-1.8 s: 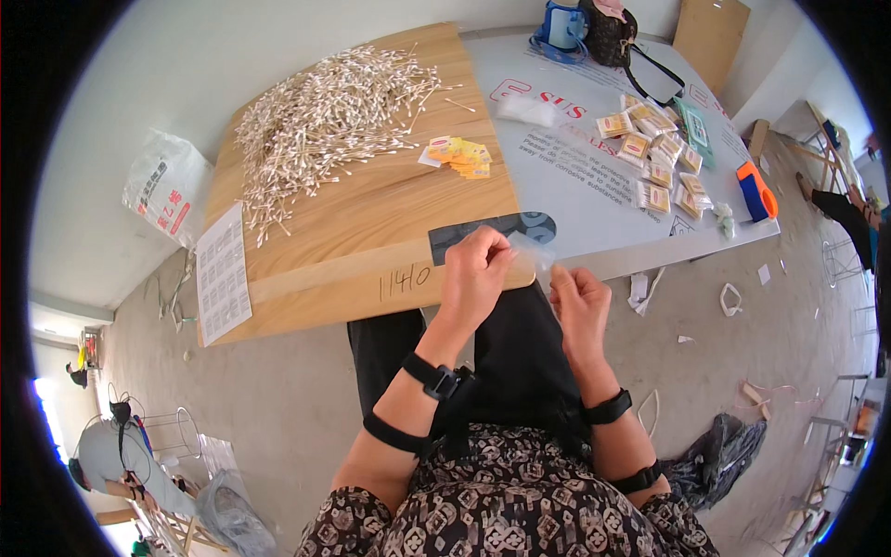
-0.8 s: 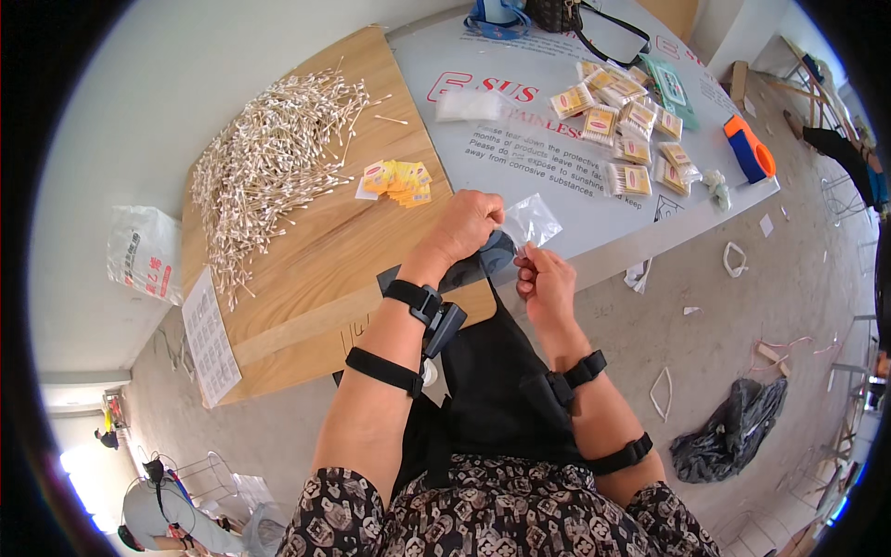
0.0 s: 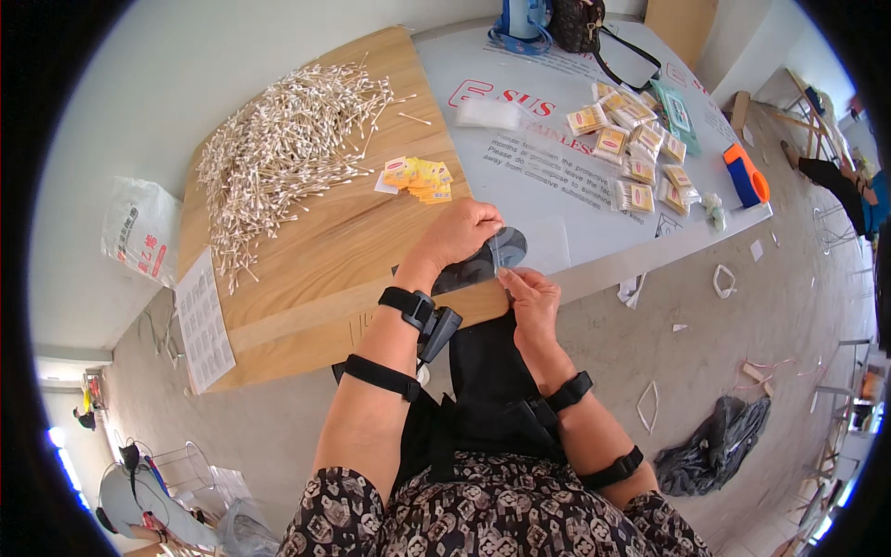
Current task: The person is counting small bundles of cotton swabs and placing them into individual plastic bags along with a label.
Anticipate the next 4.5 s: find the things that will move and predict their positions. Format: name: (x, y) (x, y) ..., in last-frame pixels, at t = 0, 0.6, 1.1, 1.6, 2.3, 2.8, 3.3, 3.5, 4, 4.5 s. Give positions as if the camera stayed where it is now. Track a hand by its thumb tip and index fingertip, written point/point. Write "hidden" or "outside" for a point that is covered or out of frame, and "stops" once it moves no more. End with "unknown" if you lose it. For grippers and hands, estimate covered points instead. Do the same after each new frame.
small clear plastic bag: (533, 246) (516, 249) (512, 254) stops
bundle of cotton swabs: hidden hidden hidden hidden (316, 218) (336, 251) (340, 266) (343, 271) (370, 310) (368, 307)
left hand: (495, 225)/(494, 225) (480, 234)/(478, 234) (457, 243)/(451, 233) (315, 207)/(309, 183) (320, 243)/(315, 206) (292, 231)/(292, 197) (335, 302)/(321, 276) (333, 299)/(325, 292) (355, 304)/(350, 293) (352, 295)/(349, 288)
right hand: (500, 269)/(500, 274) (488, 274)/(504, 290) (502, 284)/(521, 299) (412, 315)/(419, 315) (332, 231)/(322, 192) (369, 261)/(354, 241) (386, 288)/(381, 259) (388, 284)/(384, 269) (403, 307)/(400, 293) (404, 302)/(400, 284)

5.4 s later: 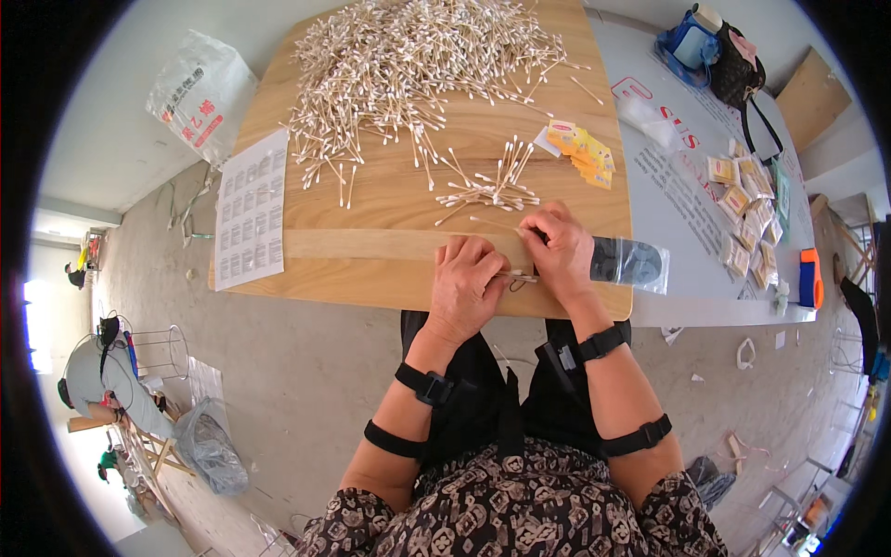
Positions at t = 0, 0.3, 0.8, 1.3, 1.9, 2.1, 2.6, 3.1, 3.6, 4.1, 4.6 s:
bundle of cotton swabs: (515, 277) (500, 277) (500, 277) (500, 277) (504, 260) (508, 266) stops
left hand: (501, 282)/(503, 264) (473, 241)/(476, 211) (459, 211)/(454, 179) (476, 250)/(477, 221) (516, 308)/(492, 239) (519, 314)/(492, 245) (528, 306)/(493, 242) (532, 304)/(497, 240) (529, 298)/(501, 238) unknown
right hand: (525, 230)/(529, 228) (522, 218)/(525, 214) (532, 193)/(535, 193) (537, 207)/(543, 201) (539, 254)/(545, 246) (536, 273)/(541, 262) (536, 278)/(540, 272) (534, 279)/(539, 272) (524, 202)/(530, 190) (532, 207)/(538, 210) (527, 227)/(532, 224)

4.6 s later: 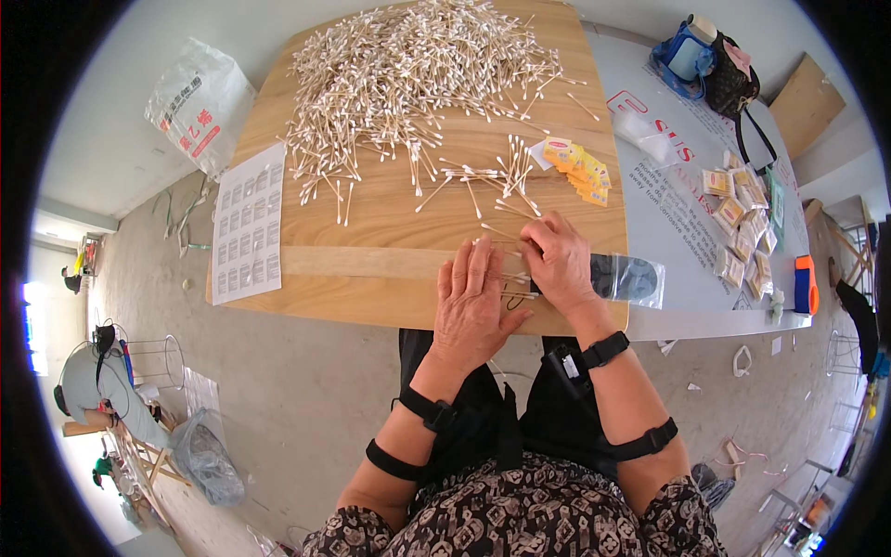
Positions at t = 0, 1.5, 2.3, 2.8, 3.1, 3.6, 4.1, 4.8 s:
bundle of cotton swabs: (511, 283) (516, 271) (525, 275) (532, 268) (517, 268) (544, 267) (540, 260) (549, 262)
left hand: (525, 309)/(499, 249) (531, 301)/(504, 243) (543, 313)/(521, 252) (550, 294)/(520, 237) (469, 242)/(457, 218) (536, 288)/(538, 229) (499, 230)/(491, 207) (548, 297)/(536, 239)
right hand: (525, 244)/(530, 241) (511, 213)/(524, 217) (538, 233)/(536, 230) (586, 255)/(571, 231) (589, 241)/(567, 218) (615, 237)/(587, 217) (610, 238)/(584, 215) (559, 283)/(561, 248)

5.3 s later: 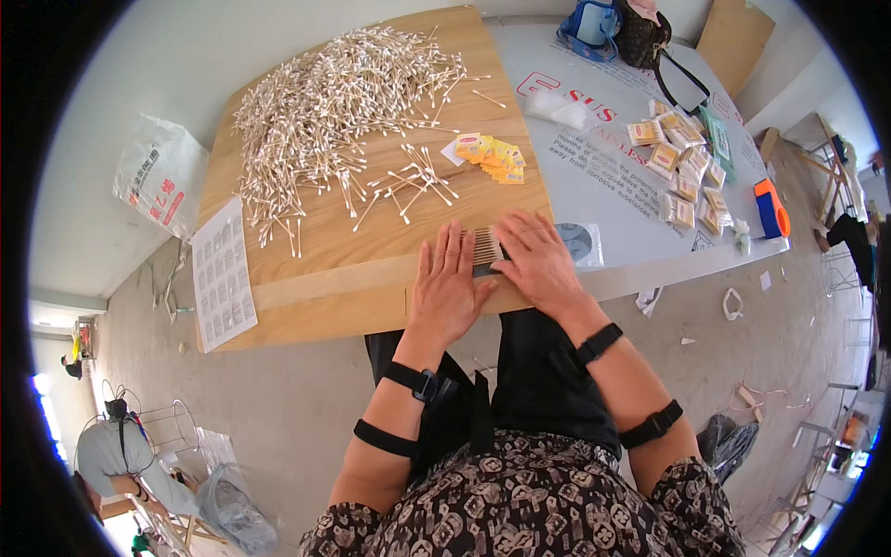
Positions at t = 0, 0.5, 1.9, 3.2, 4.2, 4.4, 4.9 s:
small clear plastic bag: (581, 245) (580, 237) (572, 240) (561, 247) stops
bundle of cotton swabs: (483, 246) (504, 246) (536, 245) (555, 240) stops
yellow paper label: hidden hidden hidden (477, 140) (547, 241) (554, 242) (560, 239)
left hand: (491, 280)/(468, 230) (521, 278)/(491, 231) (548, 258)/(512, 218) (455, 149)/(451, 140) (511, 242)/(507, 249) (516, 247)/(508, 254) (527, 243)/(511, 247)
right hand: (499, 263)/(494, 234) (545, 245)/(555, 248) (579, 235)/(581, 235) (564, 234)/(560, 237) stops

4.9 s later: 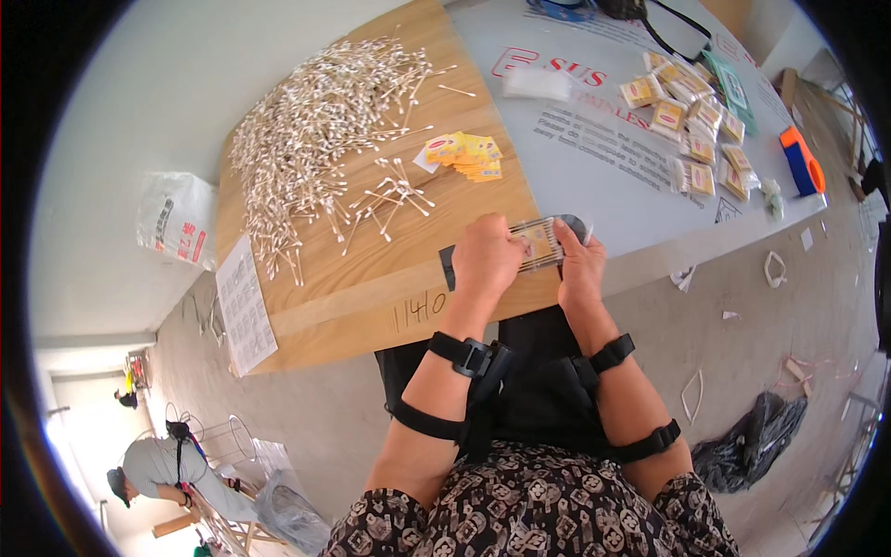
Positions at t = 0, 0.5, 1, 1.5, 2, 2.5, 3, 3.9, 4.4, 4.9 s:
bundle of cotton swabs: (536, 244) (493, 251) stops
bundle of cotton swabs: hidden (394, 202) (414, 207) (420, 237) (433, 248) (433, 252) (435, 263) (430, 276) (427, 274) (438, 263)
left hand: (521, 242)/(503, 249) (408, 241)/(387, 220) (389, 233)/(382, 231) (405, 253)/(400, 244) (412, 258)/(409, 252) (414, 262)/(410, 257) (419, 267)/(413, 255) (367, 268)/(364, 267) (382, 218)/(378, 214) (398, 232)/(394, 228)
right hand: (559, 220)/(555, 225) (508, 235)/(519, 218) (456, 218)/(462, 213) (428, 228)/(433, 216) (435, 220)/(441, 217) (451, 233)/(449, 226) (448, 226)/(451, 222) (416, 243)/(422, 230) (419, 264)/(418, 255) (430, 192)/(434, 184)

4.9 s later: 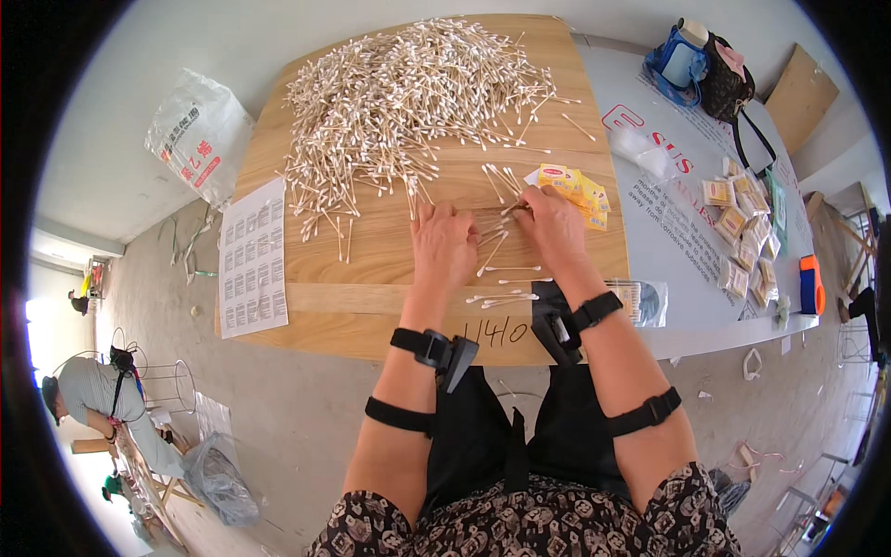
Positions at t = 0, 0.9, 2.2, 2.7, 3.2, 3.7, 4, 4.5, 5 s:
bundle of cotton swabs: (504, 285) (516, 279) (521, 272) (515, 276) (525, 297) (517, 294) (519, 294) (528, 298) (531, 292)
left hand: (471, 240)/(470, 234) (497, 277)/(493, 263) (512, 289)/(503, 255) (476, 255)/(463, 231) (533, 328)/(516, 270) (495, 286)/(478, 244) (471, 268)/(466, 238) (538, 331)/(520, 275) (535, 330)/(522, 274)
right hand: (520, 213)/(527, 206) (503, 200)/(508, 201) (544, 261)/(540, 254) (555, 250)/(542, 231) (587, 258)/(566, 238) (586, 256)/(562, 236) (574, 258)/(552, 238) (541, 311)/(537, 279) (550, 309)/(544, 280)

